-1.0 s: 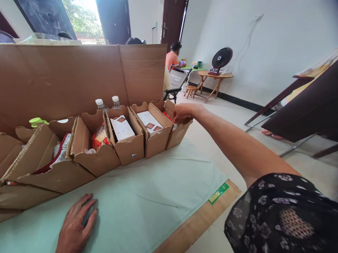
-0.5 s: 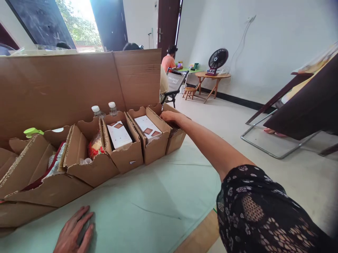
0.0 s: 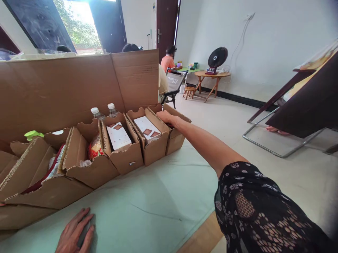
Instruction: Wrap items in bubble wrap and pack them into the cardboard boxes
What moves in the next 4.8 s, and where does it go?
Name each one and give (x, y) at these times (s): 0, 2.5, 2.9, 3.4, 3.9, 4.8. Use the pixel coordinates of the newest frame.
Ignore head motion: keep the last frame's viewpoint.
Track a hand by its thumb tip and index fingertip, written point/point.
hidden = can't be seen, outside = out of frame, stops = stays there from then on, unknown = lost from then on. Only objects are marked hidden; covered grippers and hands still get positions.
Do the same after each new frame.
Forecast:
small folded bubble wrap piece: hidden (79, 236) (81, 240) (85, 238) outside outside
small folded bubble wrap piece: hidden (82, 205) (71, 240) (73, 238) outside hidden
small folded bubble wrap piece: hidden hidden hidden hidden (110, 135) (79, 227)
left hand: (90, 227)/(93, 216) (48, 235)/(53, 215) (71, 248)/(77, 230) (69, 250)/(79, 232) outside/(49, 233) outside/(88, 237)
right hand: (153, 121)/(154, 117) (94, 202)/(103, 195) (100, 178)/(102, 179) unknown

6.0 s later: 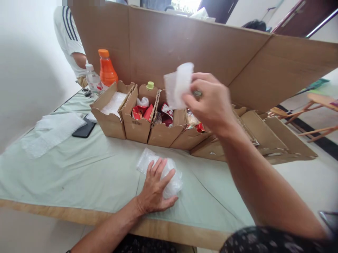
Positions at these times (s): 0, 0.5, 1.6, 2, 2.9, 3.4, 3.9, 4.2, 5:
small folded bubble wrap piece: (178, 86) (169, 174) (171, 179) hidden hidden hidden hidden hidden hidden
small folded bubble wrap piece: (143, 103) (143, 103) (170, 161) (169, 161) hidden hidden hidden hidden hidden
white folded bubble wrap piece: (114, 104) (114, 104) (114, 104) (110, 106) (161, 165) (160, 169) (72, 129) (92, 117) (84, 127)
left hand: (176, 197)/(174, 172) (170, 184)/(169, 166) (173, 186)/(170, 169) (174, 185)/(170, 168) (154, 167)/(140, 150) (152, 175)/(145, 156) (61, 126)/(49, 117) (83, 114)/(72, 105) (116, 168)/(118, 153)
right hand: (181, 101)/(176, 102) (156, 98)/(157, 103) (133, 108)/(137, 114) (110, 100)/(110, 100) (169, 183)/(167, 172) (160, 177)/(158, 168) (81, 136)/(91, 129) (97, 153)/(102, 142) (131, 207)/(124, 204)

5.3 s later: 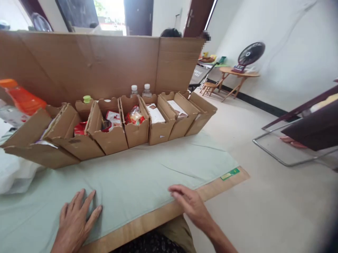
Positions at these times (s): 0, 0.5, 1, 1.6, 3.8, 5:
open cardboard box with red snack packets: (201, 114) (199, 114) (201, 138) (181, 134) stops
left hand: (94, 205)/(93, 193) (129, 202)/(128, 188) (132, 203)/(132, 190) (159, 168)/(148, 148) outside outside
right hand: (174, 192)/(168, 191) (204, 118)/(201, 116) (191, 137)/(193, 140) (212, 148)/(213, 141) unknown

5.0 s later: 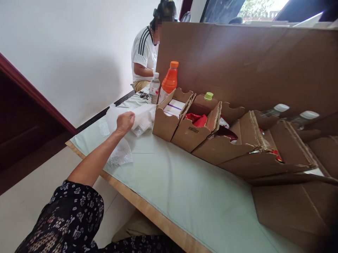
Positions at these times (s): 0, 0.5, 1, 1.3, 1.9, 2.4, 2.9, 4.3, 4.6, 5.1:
square bubble wrap sheet: (117, 116) (124, 106) (171, 160) (209, 229) (212, 235) (223, 240) (223, 224) (220, 213) (219, 224) (212, 217)
left hand: (133, 115)/(135, 116) (115, 101)/(117, 103) (163, 167)/(166, 162) outside (202, 251)/(216, 233) (191, 210)/(189, 207) (185, 209)/(199, 190) (205, 223)/(208, 216) (213, 212)/(219, 197) (212, 216)/(214, 195)

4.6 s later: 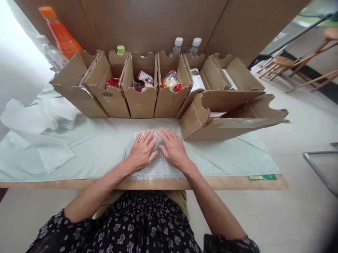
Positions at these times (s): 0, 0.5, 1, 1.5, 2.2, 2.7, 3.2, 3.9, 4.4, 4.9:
square bubble wrap sheet: (157, 155) (156, 153) (156, 151) (157, 157) (155, 149) (154, 151) (152, 151) (159, 152) (157, 147) (157, 143)
left hand: (152, 149)/(154, 137) (156, 153)/(155, 138) (152, 174)/(154, 157) (140, 167)/(147, 163) (133, 151)/(132, 139) (131, 147)/(131, 146) (134, 138)/(136, 127) (146, 179)/(158, 166) (150, 160)/(153, 155) (147, 153)/(148, 143)
right hand: (166, 147)/(162, 136) (169, 155)/(170, 141) (184, 176)/(174, 167) (182, 184)/(183, 158) (176, 151)/(177, 144) (174, 152)/(175, 153) (170, 154)/(169, 145) (171, 166)/(170, 156) (166, 160)/(166, 148) (162, 162)/(158, 153)

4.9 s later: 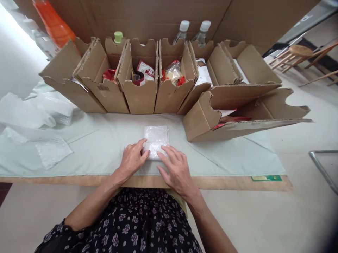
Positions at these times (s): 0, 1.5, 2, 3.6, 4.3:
square bubble wrap sheet: (156, 141) (162, 171) (193, 171) hidden hidden
left hand: (146, 151)/(147, 141) (159, 173)/(163, 171) (179, 176)/(181, 161) (171, 155)/(176, 152) (183, 153)/(182, 131)
right hand: (160, 162)/(157, 152) (163, 180)/(164, 155) (208, 172)/(208, 167) (237, 117)/(247, 115) (296, 133)/(301, 118)

